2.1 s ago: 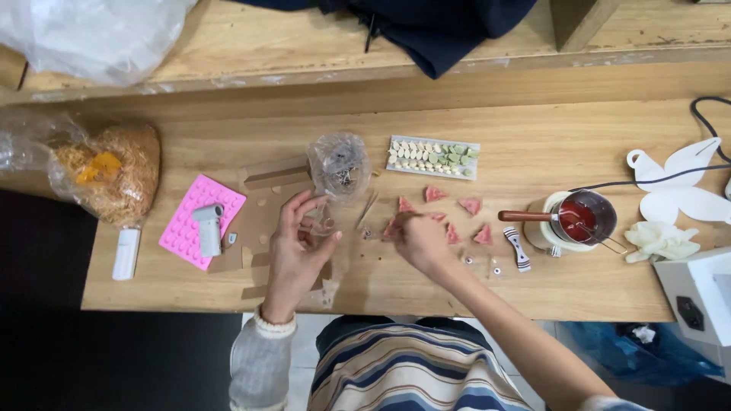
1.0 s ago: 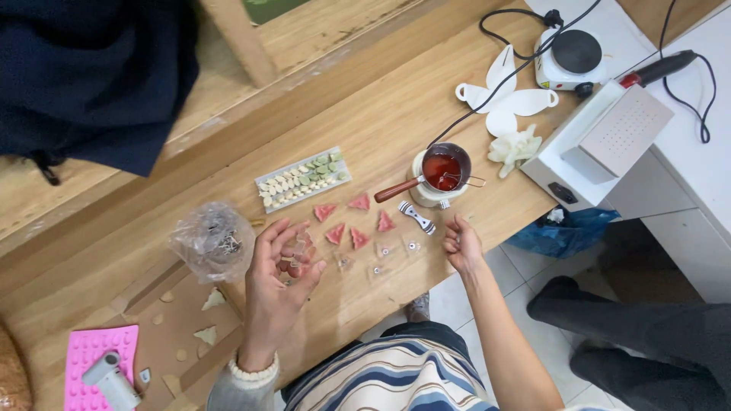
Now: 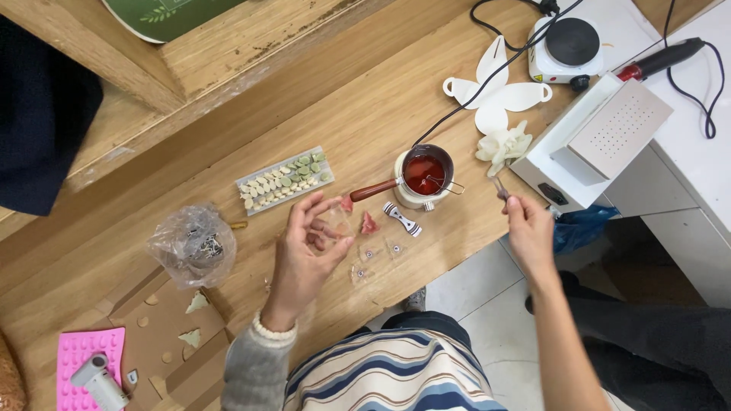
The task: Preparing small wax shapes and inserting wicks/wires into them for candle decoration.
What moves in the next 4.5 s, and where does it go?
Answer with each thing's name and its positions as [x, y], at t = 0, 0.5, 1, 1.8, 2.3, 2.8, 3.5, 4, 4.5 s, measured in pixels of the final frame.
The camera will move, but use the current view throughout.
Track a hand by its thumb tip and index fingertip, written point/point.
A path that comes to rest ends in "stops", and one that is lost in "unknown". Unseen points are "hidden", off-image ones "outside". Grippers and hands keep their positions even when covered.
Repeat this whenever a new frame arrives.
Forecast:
clear triangular plastic candle cup: [331, 225] [360, 218] [360, 213] [360, 221] [362, 221] [386, 215] [383, 212] [389, 209] [402, 210]
metal tweezers: [501, 191] hidden hidden [436, 165] [461, 165] [451, 161] [461, 165] [391, 217] [363, 235]
short wick with round metal tab: hidden hidden hidden hidden hidden hidden hidden [389, 215] [404, 216]
left hand: [351, 239]/[323, 194] [379, 229]/[354, 177] [375, 230]/[349, 179] [376, 232]/[350, 180] [380, 237]/[360, 185] [402, 231]/[384, 177] [397, 231]/[382, 179] [403, 231]/[386, 175] [418, 233]/[403, 174]
right hand: [512, 200]/[502, 205] [450, 177]/[443, 171] [449, 175]/[444, 168] [458, 156]/[462, 155] [479, 160]/[477, 162] [469, 164]/[465, 160] [486, 169]/[479, 164] [469, 201]/[451, 184] [465, 226]/[425, 207]

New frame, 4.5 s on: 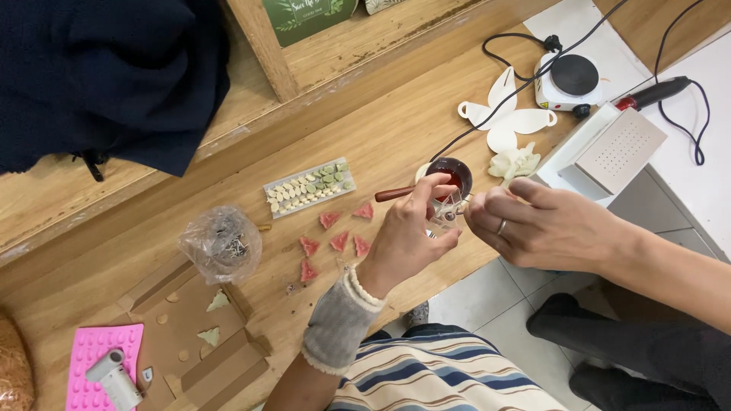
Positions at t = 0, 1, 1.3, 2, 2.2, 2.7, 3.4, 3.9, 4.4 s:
clear triangular plastic candle cup: [445, 210] [450, 210] [439, 195] stops
metal tweezers: [468, 203] [483, 200] [517, 204] [531, 211] [506, 206] [493, 201] [498, 199] [487, 195] [485, 192]
short wick with round metal tab: [449, 215] [453, 214] [441, 199] stops
left hand: [460, 231]/[448, 178] [464, 229]/[448, 177] [456, 217]/[431, 167] [459, 216]/[428, 175] [460, 216]/[429, 172] [464, 214]/[432, 173] [465, 212]/[432, 170] [461, 214]/[434, 170] [459, 214]/[432, 168]
right hand: [505, 224]/[469, 206] [516, 205]/[493, 186] [510, 208]/[516, 201] [534, 205]/[528, 204] [501, 197]/[504, 203] [484, 193]/[489, 200] [493, 190]/[492, 198] [477, 186]/[486, 192] [474, 184]/[483, 190]

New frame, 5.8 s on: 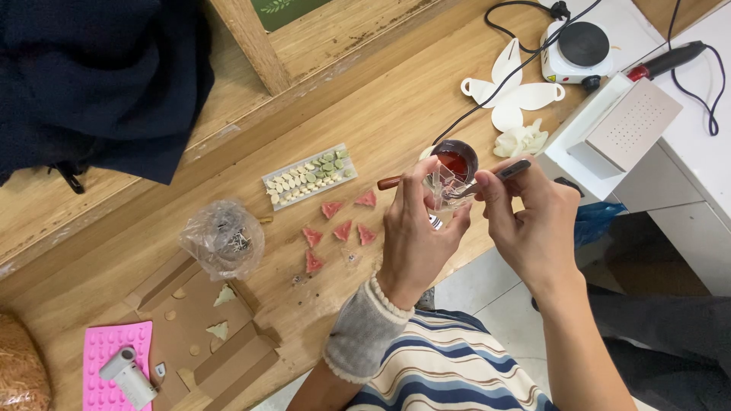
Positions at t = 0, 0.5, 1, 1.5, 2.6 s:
clear triangular plastic candle cup: [444, 187] [444, 188] [433, 194] [294, 302] hidden
metal tweezers: [492, 179] [493, 181] [546, 181] [485, 162] [459, 244]
short wick with round metal tab: [445, 194] [445, 195] [431, 199] [298, 300] hidden
left hand: [469, 206]/[433, 157] [470, 205]/[432, 158] [450, 209]/[415, 163] [315, 300]/[280, 285] [344, 272]/[314, 263]
right hand: [482, 172]/[488, 177] [482, 172]/[491, 179] [537, 170]/[538, 178] [493, 154]/[486, 166] [463, 249]/[461, 240]

